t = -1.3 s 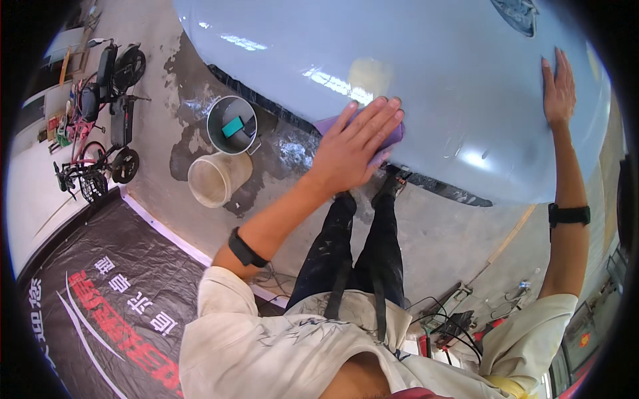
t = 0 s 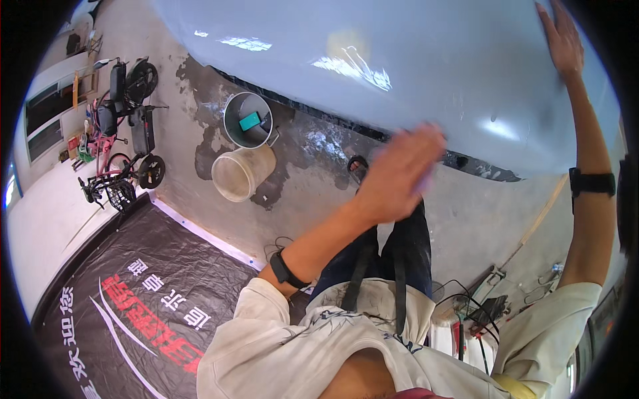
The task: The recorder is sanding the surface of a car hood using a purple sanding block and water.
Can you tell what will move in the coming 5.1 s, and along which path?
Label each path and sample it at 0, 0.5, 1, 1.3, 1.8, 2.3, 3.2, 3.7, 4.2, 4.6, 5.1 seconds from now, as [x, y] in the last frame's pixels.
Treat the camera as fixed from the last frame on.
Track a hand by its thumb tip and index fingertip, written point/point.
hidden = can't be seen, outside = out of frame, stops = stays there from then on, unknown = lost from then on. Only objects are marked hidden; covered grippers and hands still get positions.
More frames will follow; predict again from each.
purple sandpaper sheet: [421, 178] [382, 86] [374, 62] [358, 52] [376, 104] [358, 59] [385, 92] [350, 52] [449, 204] [370, 86] [483, 113]
left hand: [425, 164]/[425, 120] [362, 86]/[346, 39] [347, 38]/[330, 1] [354, 66]/[331, 15] [396, 114]/[382, 68] [393, 71]/[361, 30] [407, 89]/[371, 49] [383, 70]/[358, 27] [435, 210]/[450, 182] [362, 84]/[341, 41] [478, 106]/[481, 95]

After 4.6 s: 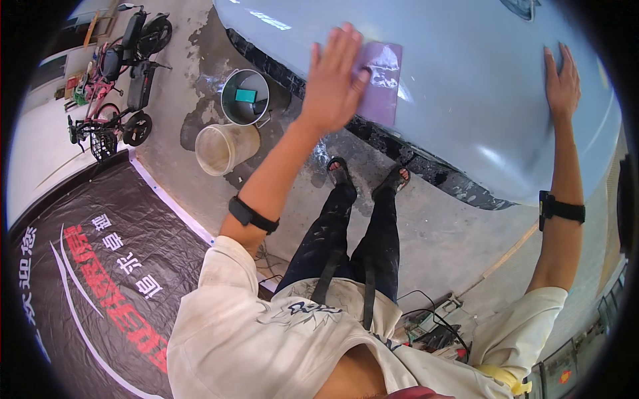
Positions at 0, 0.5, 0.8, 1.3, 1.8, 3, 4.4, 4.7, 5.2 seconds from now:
purple sandpaper sheet: [378, 83] [472, 127] [562, 140] [580, 107] [585, 112] [586, 109] [584, 63] hidden hidden
blue-grey rag: [519, 8] [519, 8] [519, 8] outside [578, 49] hidden hidden hidden hidden
left hand: [372, 79]/[365, 39] [469, 118]/[473, 112] [532, 72]/[525, 9] unknown
right hand: [548, 53]/[564, 43] [484, 144]/[487, 120] [552, 154]/[556, 139] [582, 130]/[597, 115] [582, 118]/[597, 110] [582, 115]/[597, 107] unknown

